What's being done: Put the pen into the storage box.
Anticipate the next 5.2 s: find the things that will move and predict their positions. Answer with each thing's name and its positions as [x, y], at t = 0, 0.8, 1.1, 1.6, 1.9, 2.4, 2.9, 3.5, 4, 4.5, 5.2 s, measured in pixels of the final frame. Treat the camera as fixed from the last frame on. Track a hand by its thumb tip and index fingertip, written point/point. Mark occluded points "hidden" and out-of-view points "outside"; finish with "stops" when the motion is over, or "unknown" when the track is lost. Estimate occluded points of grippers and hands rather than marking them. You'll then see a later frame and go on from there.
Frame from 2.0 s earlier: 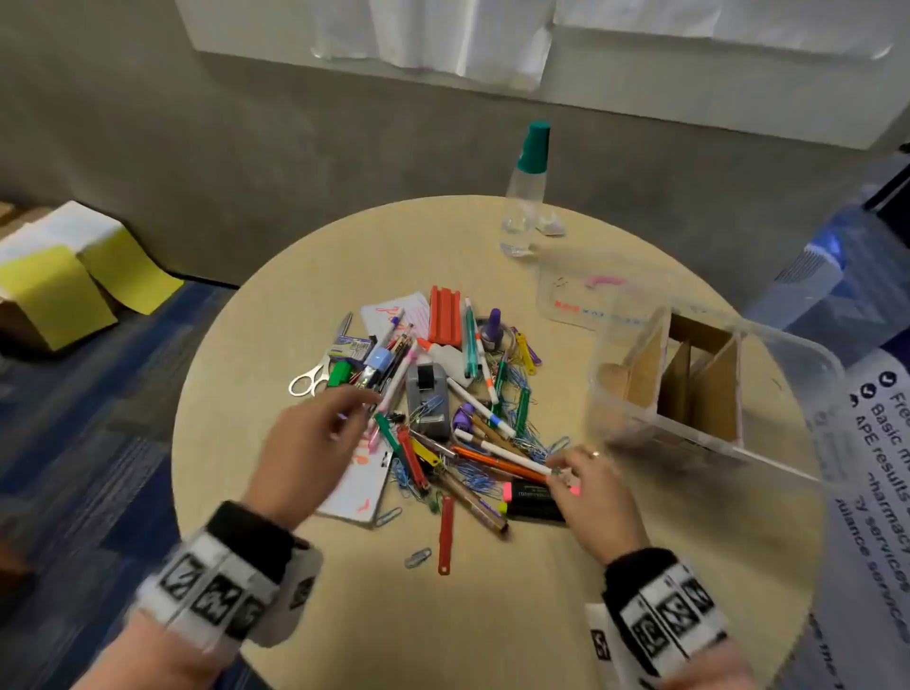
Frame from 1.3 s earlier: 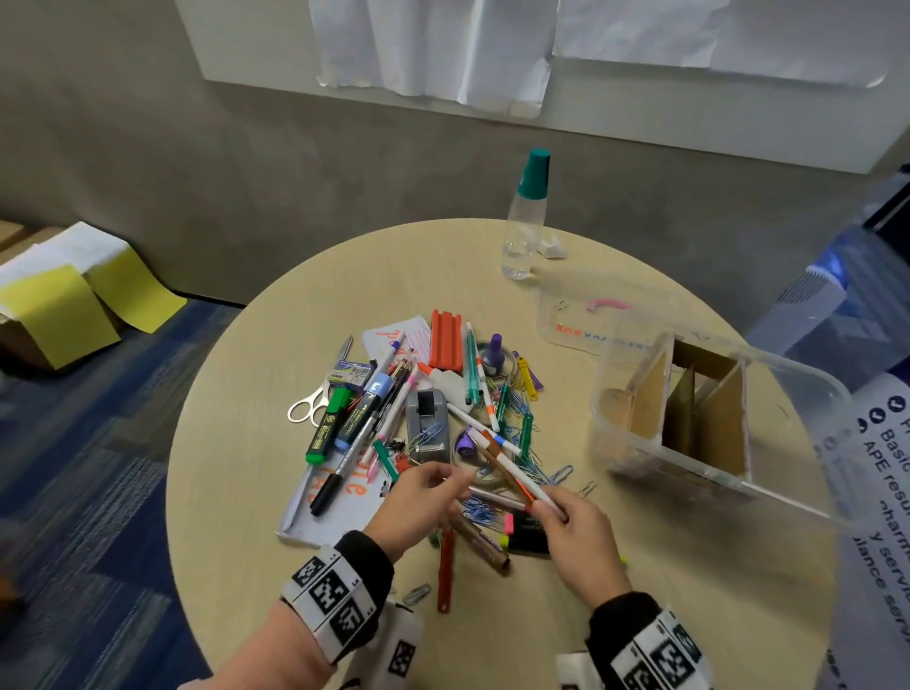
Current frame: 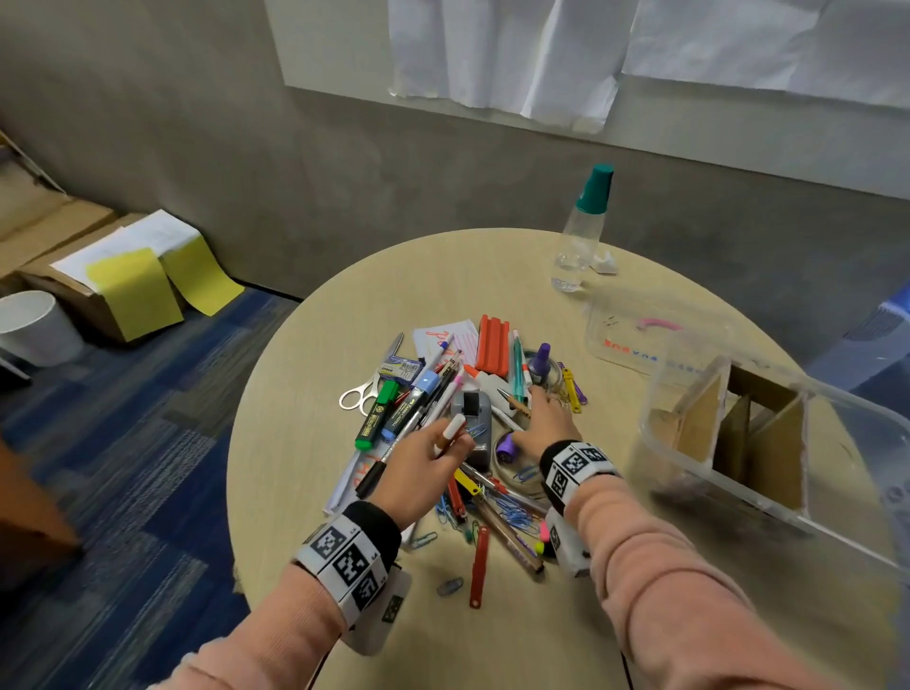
white and orange pen bunch: [446, 434] [484, 400] [566, 407] [627, 394] [626, 394] [623, 388] [762, 356] [732, 435] hidden hidden hidden
white markers with blue and orange bands: [506, 415] [561, 483] [611, 505] [792, 416] [747, 419] hidden hidden hidden hidden hidden hidden
pink and yellow highlighter pair: [543, 539] [543, 539] [543, 539] [543, 539] [543, 539] [543, 539] [543, 539] [543, 539] [543, 539] [568, 542] [562, 548]
left hand: [468, 432]/[468, 453] [519, 395]/[525, 375] [591, 419]/[603, 414] [656, 406]/[640, 402] [654, 405]/[638, 396] [654, 403]/[624, 379] [747, 401]/[733, 300] [648, 406]/[646, 381] [605, 418]/[607, 408] [470, 475]/[482, 477] [471, 495]/[489, 479]
right hand: [516, 434]/[530, 388] [549, 500]/[536, 484] [585, 466]/[584, 463] [785, 388]/[783, 381] [734, 415]/[725, 402] [728, 410]/[706, 396] [742, 357]/[717, 377] [749, 412]/[731, 407] [754, 387]/[732, 373] [592, 545]/[584, 521] [581, 569]/[582, 529]

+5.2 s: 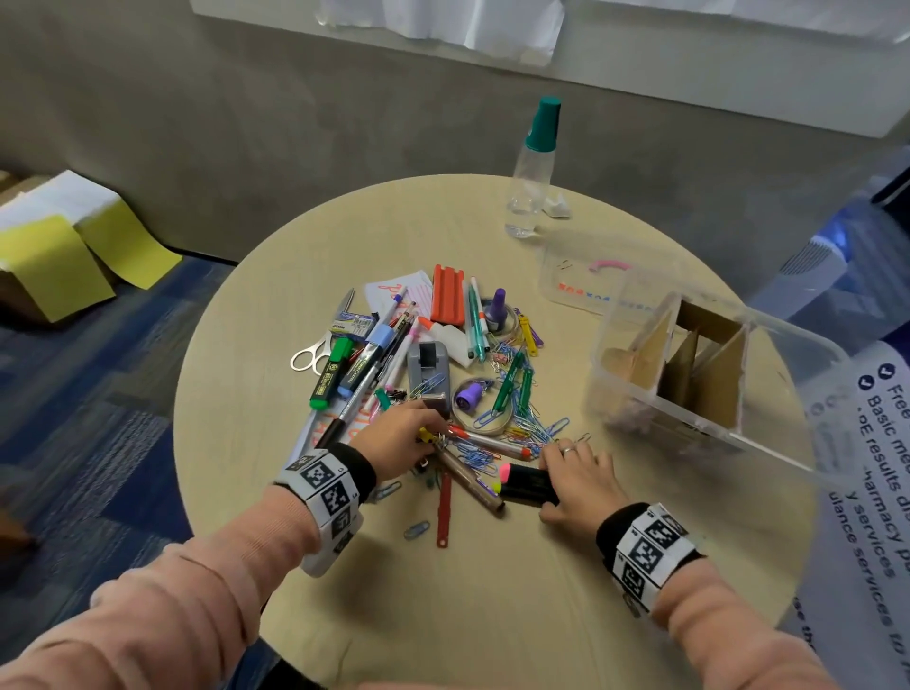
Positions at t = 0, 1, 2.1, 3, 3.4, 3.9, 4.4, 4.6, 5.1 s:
pink and yellow highlighter pair: [526, 485] [502, 426] [648, 430] [821, 426] [793, 369] [709, 378] [700, 393] hidden hidden
brown marker and red pen bunch: [468, 478] [420, 360] [579, 362] [720, 380] [713, 392] hidden hidden hidden hidden
left hand: [432, 443]/[449, 426] [425, 346]/[436, 346] [603, 343]/[603, 347] [728, 370]/[704, 368] [699, 348]/[696, 341] [637, 372]/[624, 324] [635, 370]/[624, 329] [637, 370]/[626, 326] [449, 348]/[464, 346]
right hand: [541, 500]/[542, 463] [510, 439]/[508, 427] [603, 409]/[607, 416] [816, 410]/[825, 400] [773, 357]/[778, 349] [694, 346]/[691, 355] [711, 347]/[705, 350] [700, 353]/[690, 351] [583, 360]/[566, 368]

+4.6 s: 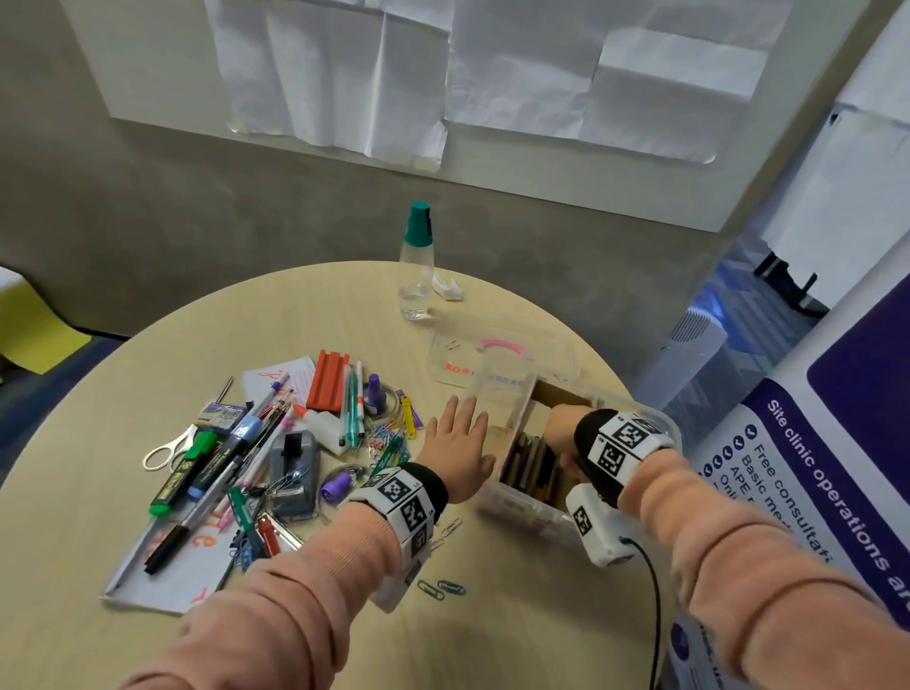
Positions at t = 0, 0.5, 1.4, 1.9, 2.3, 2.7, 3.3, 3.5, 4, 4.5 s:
green retractable pen: [375, 470] [375, 470] [372, 458] [291, 492] [212, 473] [173, 463] [221, 462] [237, 451] [242, 460] [347, 435]
teal and white pen bunch: [351, 405] [351, 405] [351, 405] [351, 405] [351, 402] [361, 393] [318, 443] [287, 486] [308, 493] [395, 493]
left hand: [490, 452]/[484, 408] [297, 442]/[317, 438] [274, 527]/[294, 510] [293, 498]/[297, 496] [229, 468]/[241, 475] [200, 467]/[206, 475] [246, 455]/[254, 456] [260, 443]/[278, 438] [278, 433]/[260, 473] [389, 437]/[373, 456]
right hand: [541, 434]/[540, 431] [426, 449]/[413, 456] [374, 463]/[372, 447] [339, 474]/[326, 480] [352, 407]/[361, 411] [354, 421]/[371, 421] [316, 483]/[310, 495] [289, 536]/[280, 542] [307, 532]/[283, 515] [379, 473]/[363, 473]

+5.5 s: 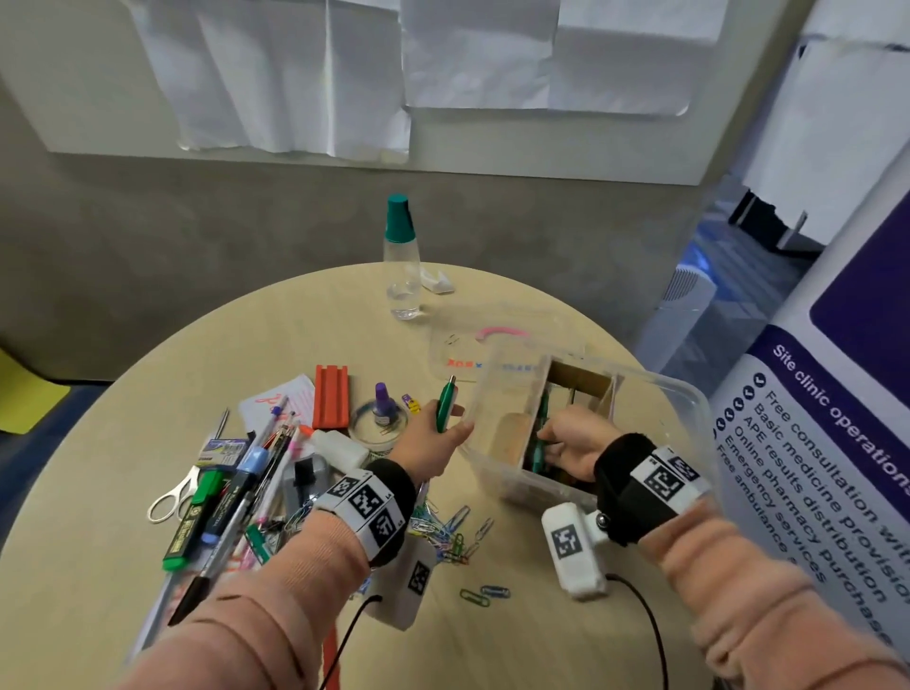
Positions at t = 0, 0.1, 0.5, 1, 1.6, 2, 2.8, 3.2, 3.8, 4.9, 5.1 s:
green retractable pen: [442, 414] [443, 414] [490, 383] [574, 420] hidden hidden hidden hidden hidden hidden hidden
white and pink pen bunch: [274, 479] [274, 479] [274, 479] [274, 479] [274, 479] [274, 479] [287, 458] [297, 452] [286, 494] [158, 528] [157, 531]
slim black pen: hidden hidden hidden hidden hidden hidden hidden [257, 479] [257, 479] [289, 446] [271, 455]
left hand: [472, 414]/[461, 410] [474, 413]/[464, 406] [505, 350]/[523, 348] [489, 441]/[472, 392] [366, 459]/[378, 438] [209, 538]/[220, 543] [247, 547]/[243, 543] [262, 534]/[257, 544] [280, 547]/[290, 561] [167, 556]/[166, 561] [161, 537]/[171, 561]
right hand: [543, 440]/[534, 423] [545, 438]/[531, 429] [502, 397]/[484, 362] [579, 424]/[567, 412] [545, 405]/[543, 378] [333, 503]/[316, 505] [273, 483]/[298, 464] [300, 461]/[303, 472] [272, 495]/[271, 518] [271, 476]/[299, 460] [259, 467]/[288, 468]

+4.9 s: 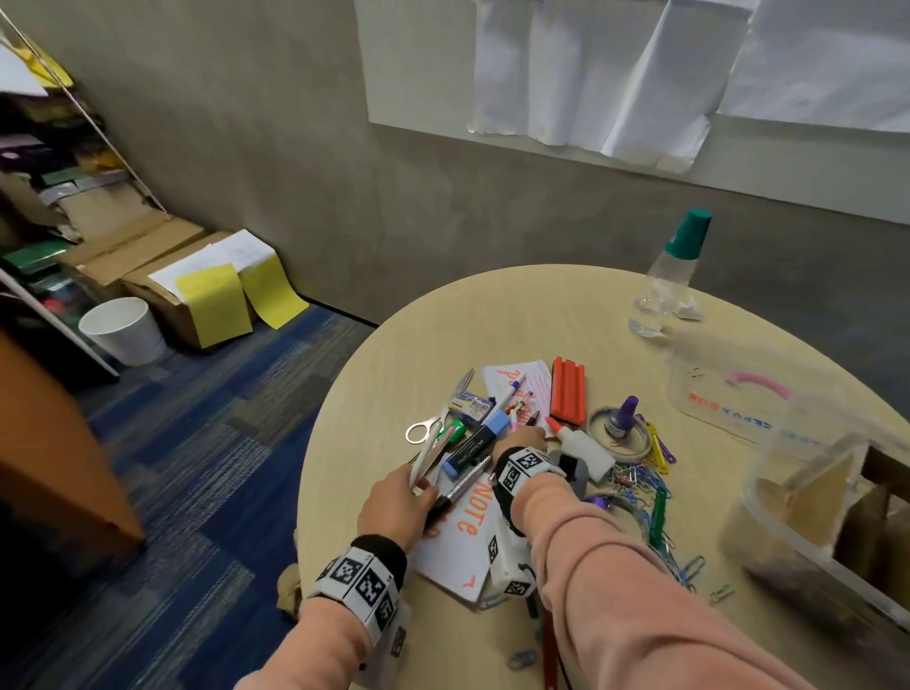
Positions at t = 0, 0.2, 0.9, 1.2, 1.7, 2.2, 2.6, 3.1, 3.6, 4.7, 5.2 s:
white and pink pen bunch: [427, 452] [429, 455] [671, 461] [884, 517] outside hidden hidden hidden hidden hidden hidden
slim black pen: [529, 424] [514, 425] [692, 531] [874, 599] outside hidden hidden hidden hidden hidden hidden
silver marker with black cap: [458, 491] [458, 491] [458, 491] [458, 491] [458, 491] [458, 491] [458, 491] [476, 475] [462, 497] [550, 496] [533, 387]
green-capped pen: [526, 565] [526, 565] [526, 565] [526, 565] [526, 565] [526, 565] [526, 565] [526, 565] [526, 565] [599, 547] [650, 597]
left hand: [433, 479]/[427, 482] [436, 462]/[433, 484] [661, 472]/[669, 445] [846, 526]/[856, 488] [819, 539]/[777, 456] [823, 539]/[774, 462] [799, 524]/[768, 449] [464, 486]/[468, 486] [476, 507]/[464, 502] [583, 524]/[575, 524] [523, 400]/[513, 397]
right hand: [505, 443]/[527, 438] [501, 432]/[517, 442] [653, 471]/[648, 495] [841, 514]/[798, 525] outside [839, 510]/[859, 508] [850, 517]/[824, 485] [611, 585]/[609, 590] [579, 594]/[589, 600] [592, 577]/[574, 557] [636, 617]/[627, 611]

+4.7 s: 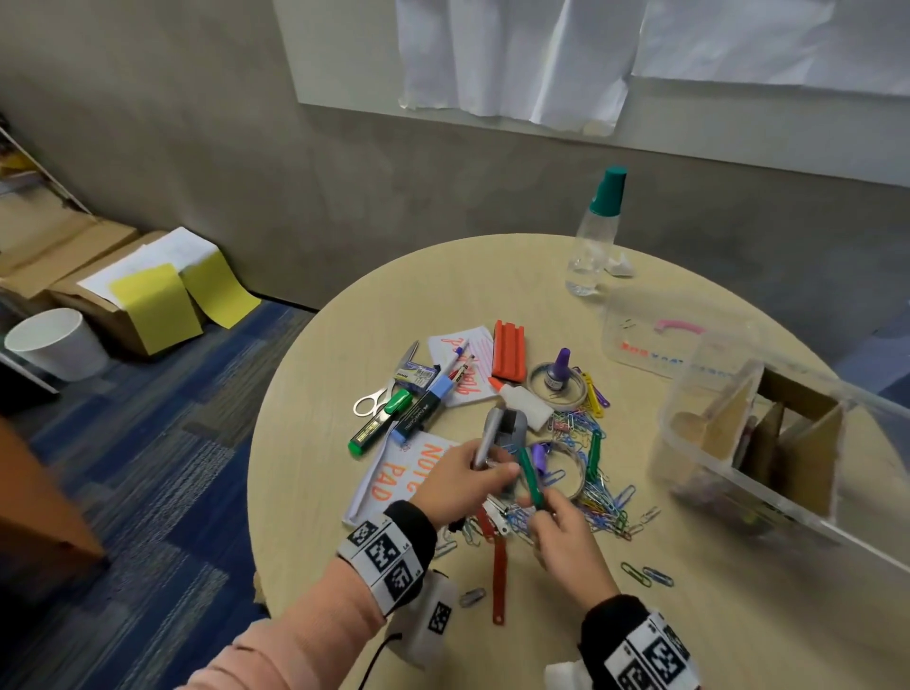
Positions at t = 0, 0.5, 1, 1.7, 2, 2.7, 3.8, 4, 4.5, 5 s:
silver marker with black cap: [485, 444] [473, 350] [477, 348] [566, 420] [577, 446] [657, 407] hidden hidden hidden hidden
green-capped pen: [533, 485] [584, 526] [588, 521] [627, 468] [846, 420] hidden hidden hidden hidden hidden
green highlighter: [380, 423] [380, 423] [380, 423] [380, 423] [380, 423] [380, 423] [390, 408] [390, 407] [416, 390] [452, 415]
left hand: [516, 465]/[509, 467] [463, 364]/[455, 362] [474, 370]/[469, 369] [606, 434]/[612, 423] [608, 454]/[612, 443] [660, 384]/[699, 409] [379, 398]/[385, 391] [380, 416]/[370, 406] [409, 404]/[396, 387] [458, 428]/[434, 418]
right hand: [530, 513]/[512, 498] [575, 546]/[566, 541] [575, 553]/[570, 548] [609, 465]/[595, 456] [806, 436]/[814, 406] [660, 444]/[643, 430] [770, 436]/[775, 458] [743, 454]/[742, 468] [745, 471]/[744, 484] [742, 471]/[733, 475]

